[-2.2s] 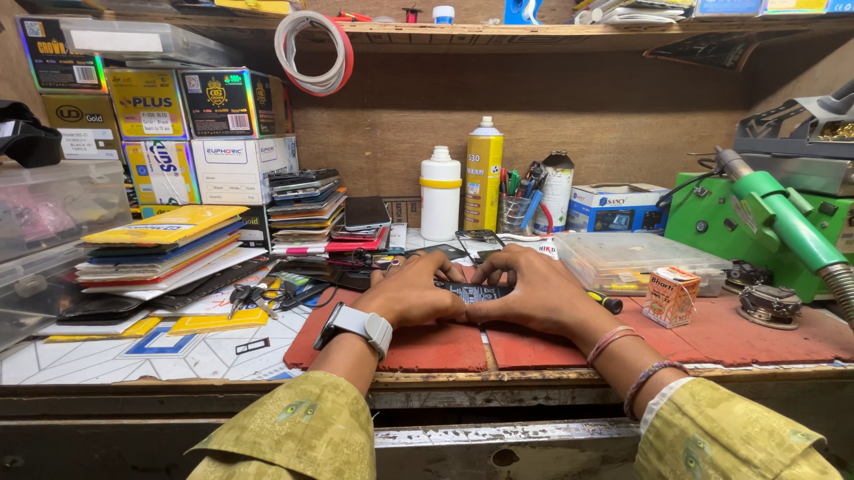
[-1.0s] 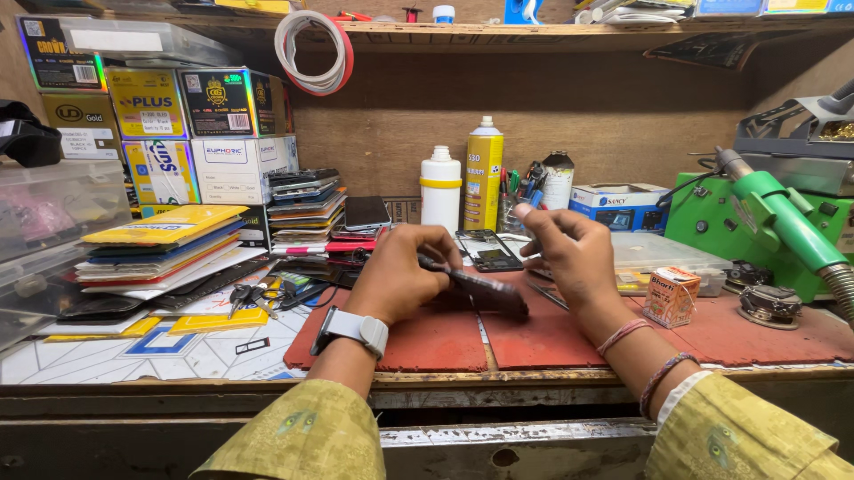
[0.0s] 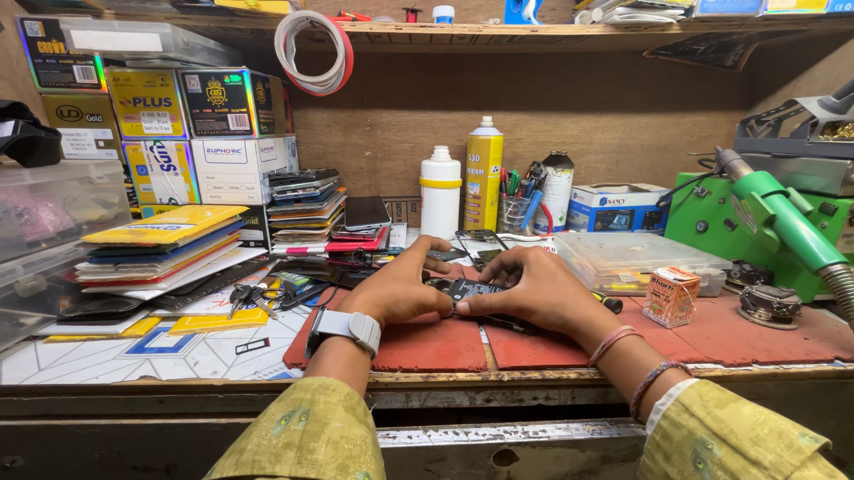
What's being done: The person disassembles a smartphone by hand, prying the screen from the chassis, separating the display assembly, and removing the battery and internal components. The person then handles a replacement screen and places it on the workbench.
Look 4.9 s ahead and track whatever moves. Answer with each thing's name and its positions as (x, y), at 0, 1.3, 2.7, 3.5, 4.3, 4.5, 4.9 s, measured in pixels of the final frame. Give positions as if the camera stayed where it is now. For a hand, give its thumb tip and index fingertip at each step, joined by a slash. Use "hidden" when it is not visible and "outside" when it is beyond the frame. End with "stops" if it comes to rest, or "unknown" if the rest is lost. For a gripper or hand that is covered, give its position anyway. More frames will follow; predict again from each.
black smartphone chassis: (480, 308) (477, 305) (467, 291) (451, 311) stops
flat black phone battery: (476, 289) (501, 253) (531, 251) (500, 276) (492, 283) (492, 286) (497, 290)
left hand: (451, 311)/(449, 250) (426, 277)/(439, 262) (438, 269)/(442, 258) (392, 265)/(397, 262) (381, 270)/(361, 256) (398, 280)/(367, 265) (375, 257)/(372, 247)
right hand: (466, 311)/(489, 288) (484, 269)/(515, 252) (498, 245)/(513, 245) (476, 278)/(495, 279) (485, 269)/(493, 265) (483, 273)/(487, 267) (480, 274)/(479, 254)

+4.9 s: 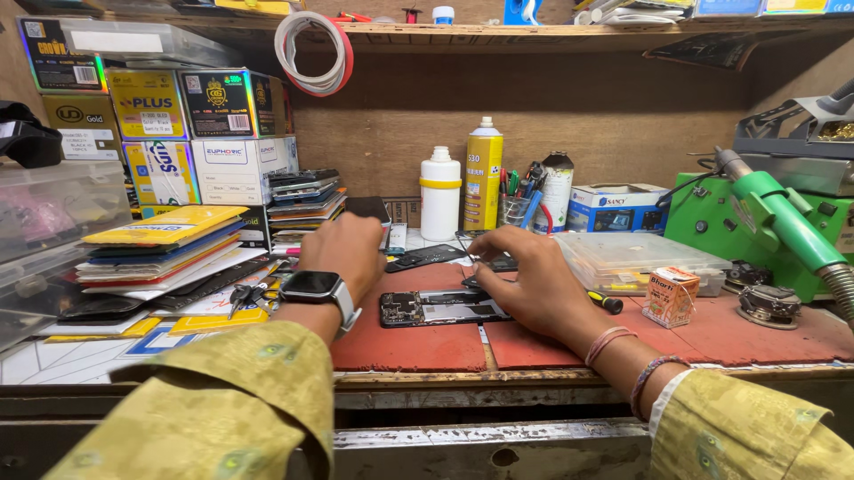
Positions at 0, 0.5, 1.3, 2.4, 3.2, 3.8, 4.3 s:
phone screen with silver back: hidden (396, 207) (449, 230) (455, 228) (455, 234) (466, 234) (472, 232)
left hand: (373, 254)/(371, 243) (352, 166)/(355, 179) (422, 223)/(424, 216) (388, 210)/(386, 217) (402, 235)/(394, 244) (395, 224)/(402, 234) (396, 218)/(407, 227)
right hand: (478, 269)/(478, 250) (492, 225)/(488, 212) (504, 222)/(499, 214) (509, 227)/(514, 211) (501, 237)/(499, 214) (512, 227)/(513, 217) (519, 225)/(517, 218)

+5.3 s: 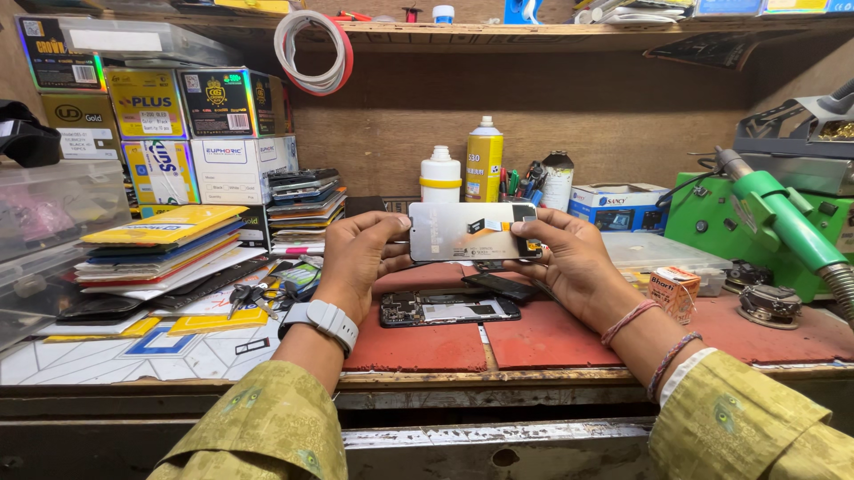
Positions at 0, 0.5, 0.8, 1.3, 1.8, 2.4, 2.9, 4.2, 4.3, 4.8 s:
phone screen with silver back: (472, 231) (470, 232) (460, 227) (450, 230) (453, 230) (453, 242) (458, 237) (469, 225) stops
left hand: (403, 219)/(410, 223) (398, 224)/(403, 231) (390, 226)/(399, 226) (382, 211)/(390, 211) (382, 224)/(392, 212) (387, 225)/(398, 210) (396, 216)/(405, 196) (402, 205)/(414, 198) stops
right hand: (519, 224)/(515, 219) (518, 225)/(514, 212) (511, 233)/(500, 224) (501, 265)/(485, 246) (503, 254)/(487, 205) (495, 253)/(475, 225) (501, 263)/(479, 214) (508, 250)/(488, 192) stops

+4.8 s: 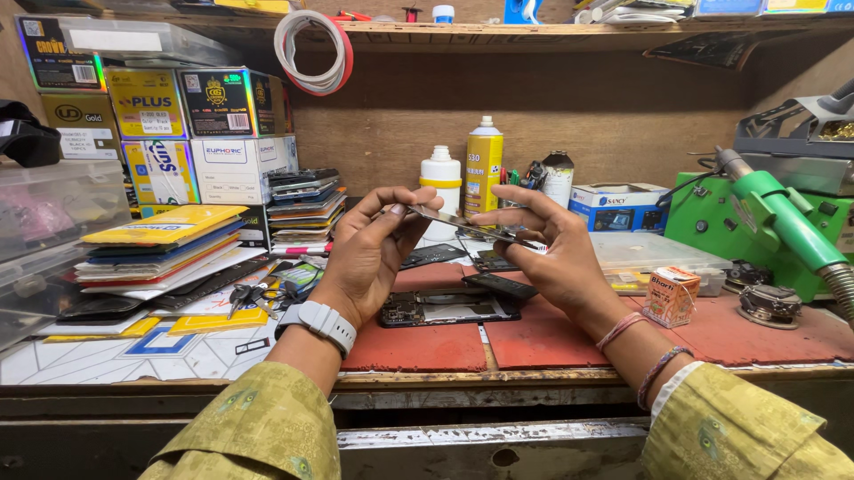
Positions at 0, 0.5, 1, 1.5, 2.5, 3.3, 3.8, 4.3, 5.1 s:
phone screen with silver back: (467, 225) (451, 227) (451, 229) (456, 237) (453, 243) (454, 245) (458, 245) (455, 246) (461, 231)
left hand: (398, 206)/(410, 197) (385, 203)/(393, 197) (380, 206)/(389, 198) (423, 220)/(393, 203) (423, 234)/(401, 202) (423, 234)/(417, 216) (404, 216)/(409, 216) (397, 213)/(402, 216) (418, 211)/(418, 188)
right hand: (505, 248)/(494, 191) (488, 263)/(484, 208) (486, 270)/(489, 206) (486, 271)/(489, 209) (488, 245)/(483, 223) (490, 250)/(484, 235) (491, 249)/(489, 231) (490, 253)/(488, 234) (494, 242)/(491, 227)

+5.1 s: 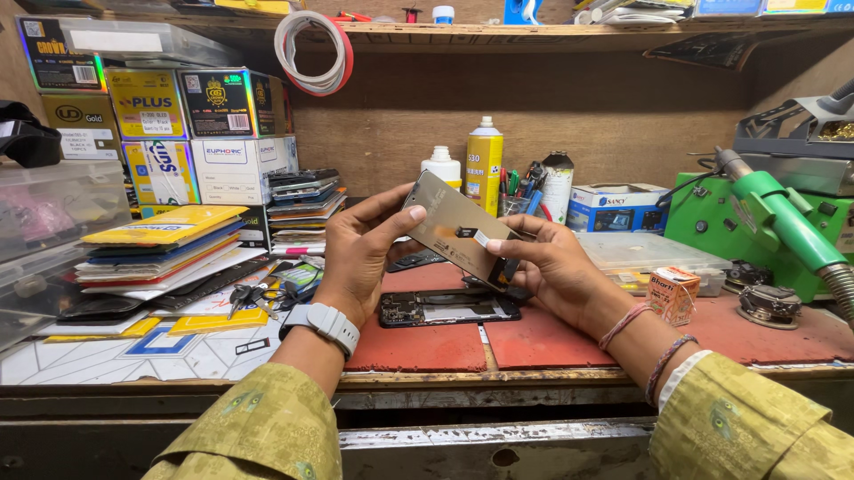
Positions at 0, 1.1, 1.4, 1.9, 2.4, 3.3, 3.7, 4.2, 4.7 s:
phone screen with silver back: (462, 231) (463, 227) (463, 228) (473, 213) (461, 223) (440, 236) (451, 240) stops
left hand: (419, 211)/(418, 188) (414, 210)/(410, 188) (414, 210)/(409, 183) (429, 224)/(439, 231) (433, 222)/(445, 237) (418, 224)/(420, 229) (432, 225)/(433, 222) (437, 237)/(435, 224) (436, 236)/(436, 221)
right hand: (495, 242)/(491, 227) (494, 241)/(494, 222) (494, 242)/(495, 225) (491, 237)/(500, 219) (482, 247)/(490, 226) (476, 239)/(478, 205) (482, 248)/(479, 235) (486, 243)/(479, 238) (490, 234)/(481, 240)

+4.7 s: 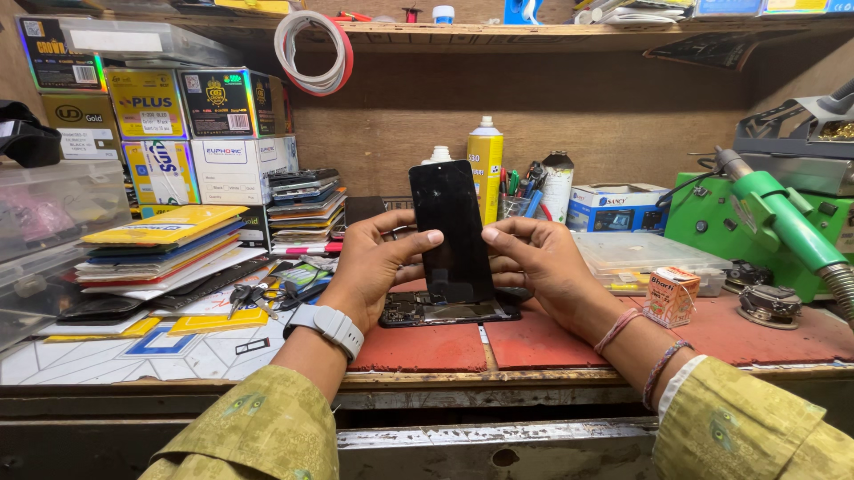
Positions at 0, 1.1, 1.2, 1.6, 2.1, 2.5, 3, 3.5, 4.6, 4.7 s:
phone screen with silver back: (451, 233) (454, 235) (455, 235) (456, 234) (457, 236) (457, 236) (449, 228) (447, 227) (439, 217) (440, 216)
left hand: (436, 235)/(435, 221) (437, 236)/(437, 223) (433, 228)/(439, 223) (425, 220)/(439, 220) (435, 237)/(438, 226) (435, 236)/(440, 225) (429, 231)/(428, 219) (427, 229)/(427, 220) (441, 247)/(441, 226) (444, 250)/(443, 231)
right hand: (489, 233)/(481, 239) (482, 252)/(477, 251) (485, 252)/(480, 249) (485, 246)/(478, 243) (475, 256)/(469, 259) (474, 263)/(468, 265) (472, 270)/(460, 267) (473, 264)/(461, 264) (482, 253)/(475, 256) (483, 254)/(474, 256)

